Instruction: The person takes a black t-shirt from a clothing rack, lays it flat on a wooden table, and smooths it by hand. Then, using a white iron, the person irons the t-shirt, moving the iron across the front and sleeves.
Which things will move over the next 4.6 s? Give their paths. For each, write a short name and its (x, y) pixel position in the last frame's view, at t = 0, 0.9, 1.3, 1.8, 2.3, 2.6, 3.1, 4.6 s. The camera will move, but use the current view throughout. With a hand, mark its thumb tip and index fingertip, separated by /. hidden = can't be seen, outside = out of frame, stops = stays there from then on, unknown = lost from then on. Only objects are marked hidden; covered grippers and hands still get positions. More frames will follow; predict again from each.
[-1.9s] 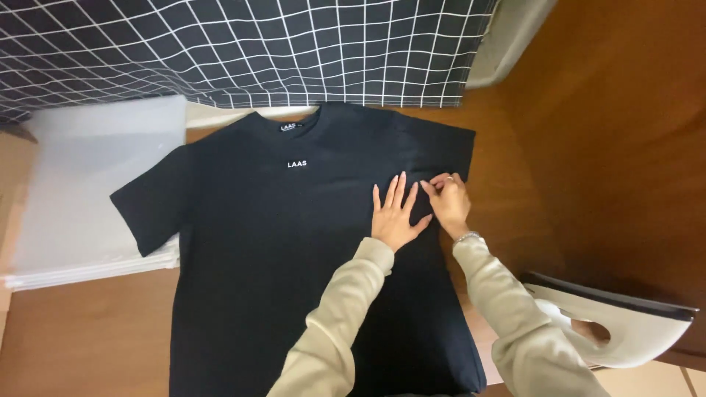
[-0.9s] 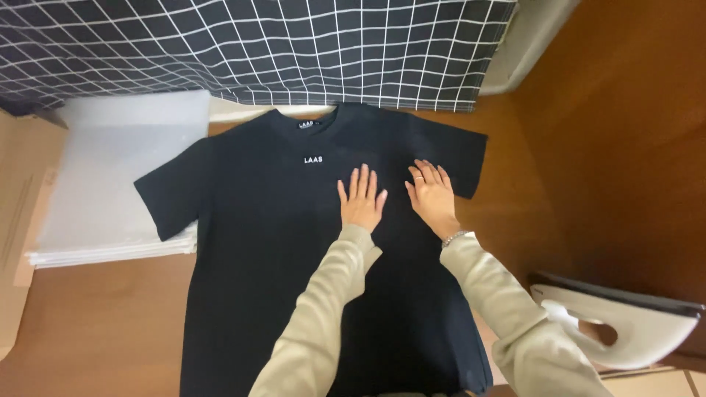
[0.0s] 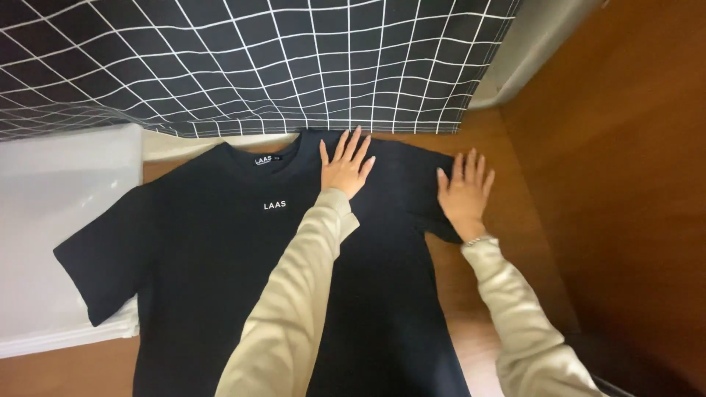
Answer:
black t-shirt: (285, 281) (287, 285) (284, 280) (284, 281) (283, 274) (286, 284) (293, 286) (297, 329)
left hand: (374, 159)/(370, 138) (341, 180)/(330, 151) (311, 146)/(295, 131) (315, 147)/(293, 123) (311, 139)/(296, 126) (281, 201)/(247, 189) (232, 174)/(216, 157) (253, 273)/(231, 251)
right hand: (434, 170)/(454, 152) (337, 186)/(339, 161) (333, 184)/(341, 157) (333, 184)/(341, 159) (335, 185)/(343, 159) (317, 189)/(325, 164) (298, 165)/(309, 139) (345, 250)/(357, 224)

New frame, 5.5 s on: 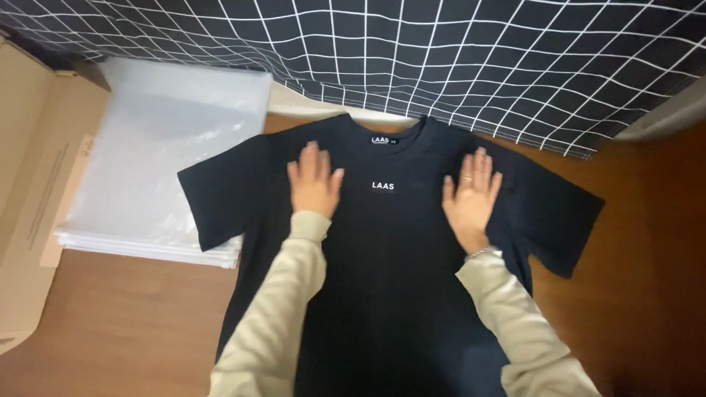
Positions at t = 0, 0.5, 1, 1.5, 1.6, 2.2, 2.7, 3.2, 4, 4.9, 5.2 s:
black t-shirt: (381, 270) (378, 262) (378, 262) (379, 265) (379, 263) (380, 268) (380, 284) (383, 311) (375, 332) (372, 330) (373, 321)
left hand: (345, 172)/(329, 152) (382, 154)/(381, 144) (383, 173)/(375, 148) (361, 165)/(342, 138) (369, 171)/(350, 142) (368, 158)/(352, 133) (346, 181)/(325, 157) (324, 272)/(299, 246) (353, 349)/(342, 320) (281, 369)/(269, 335) (281, 369)/(270, 334)
right hand: (446, 178)/(463, 157) (384, 164)/(391, 147) (387, 177)/(398, 151) (416, 164)/(436, 139) (407, 164)/(427, 139) (409, 154)/(430, 132) (433, 187)/(453, 166) (461, 281)/(481, 258) (366, 365)/(372, 339) (324, 332)/(329, 302) (478, 330)/(500, 308)

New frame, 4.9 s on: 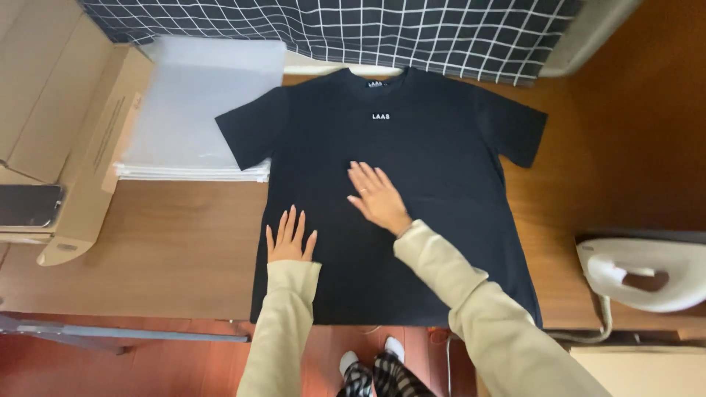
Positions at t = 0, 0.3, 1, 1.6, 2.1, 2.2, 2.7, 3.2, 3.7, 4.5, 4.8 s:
black t-shirt: (386, 193) (386, 190) (392, 196) (394, 199) (396, 200) (396, 199) (390, 198) (393, 198) (390, 200) (388, 202) (398, 206)
left hand: (317, 235)/(304, 213) (317, 234)/(306, 212) (322, 232)/(309, 214) (502, 244)/(495, 220) (496, 256)/(498, 236) (498, 257)/(500, 235) (495, 258)/(498, 235) (501, 253)/(501, 233) (493, 257)/(498, 234) (484, 260)/(488, 240) (498, 255)/(498, 237)
right hand: (350, 196)/(352, 170) (465, 189)/(479, 169) (513, 243)/(529, 224) (537, 265)/(536, 261) (509, 255)/(510, 245) (506, 256)/(511, 246) (501, 256)/(502, 257) (521, 255)/(516, 258) (497, 261)/(505, 263) (500, 262)/(501, 264) (522, 264)/(519, 269)

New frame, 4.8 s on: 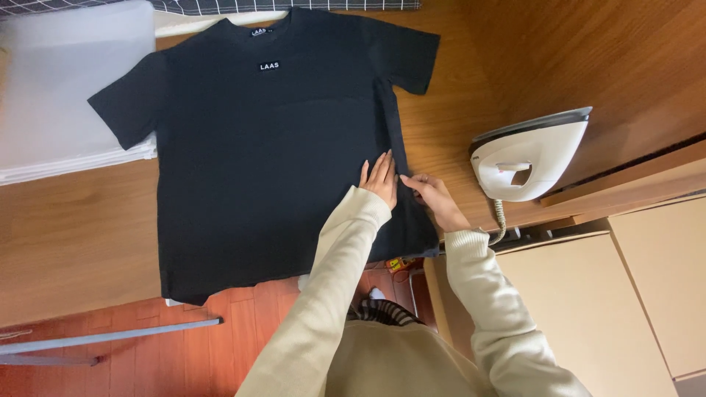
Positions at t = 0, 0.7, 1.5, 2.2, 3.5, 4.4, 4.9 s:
left hand: (396, 177)/(393, 160) (396, 178)/(395, 158) (400, 150)/(394, 131) (388, 116)/(376, 95) (425, 197)/(412, 174) (264, 238)/(242, 227) (218, 246)/(195, 232)
right hand: (400, 177)/(403, 184) (440, 174)/(443, 176) (406, 137)/(413, 137) (410, 137)/(413, 128) (447, 226)/(445, 212) (411, 229)/(409, 207) (292, 240)/(289, 215)

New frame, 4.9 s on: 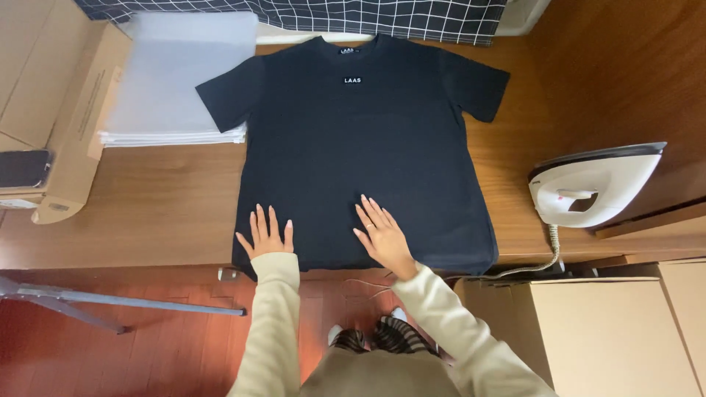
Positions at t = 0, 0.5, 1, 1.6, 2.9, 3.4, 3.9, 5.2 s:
left hand: (291, 224)/(272, 209) (292, 219)/(274, 204) (286, 181)/(269, 166) (300, 154)/(281, 142) (320, 79)/(302, 65) (337, 57)/(326, 46) (317, 62)/(303, 49) (287, 85)/(279, 75)
right hand: (361, 228)/(363, 204) (446, 219)/(457, 196) (393, 170)/(400, 149) (402, 145)/(409, 124) (387, 76)/(401, 55) (363, 56)/(377, 39) (416, 55)/(432, 43) (486, 115)/(499, 95)

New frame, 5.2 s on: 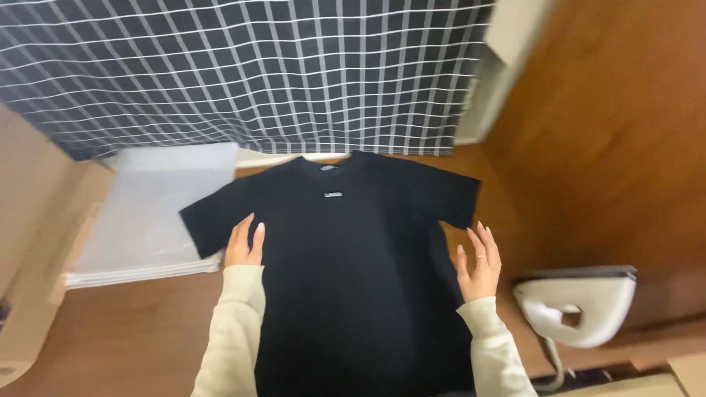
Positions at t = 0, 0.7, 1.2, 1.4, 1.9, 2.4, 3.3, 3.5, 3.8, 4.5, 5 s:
white iron: (576, 305) (568, 296) (464, 305) (385, 326) (331, 340) (432, 344) (356, 348) (398, 340) (484, 343) (364, 355) (500, 346)
left hand: (261, 227)/(253, 215) (295, 272)/(293, 268) (302, 301)/(298, 294) (293, 308)/(288, 300) (298, 312)/(288, 298) (307, 317)/(292, 298) stops
right hand: (461, 247)/(470, 230) (572, 312)/(585, 321) (474, 297)/(474, 303) (378, 301)/(382, 304) (297, 326)/(305, 322) (407, 334)/(410, 326) (328, 349)/(334, 339) (380, 337)/(383, 331) (469, 332)/(471, 327) (338, 356)/(344, 350) (487, 335)/(492, 335)

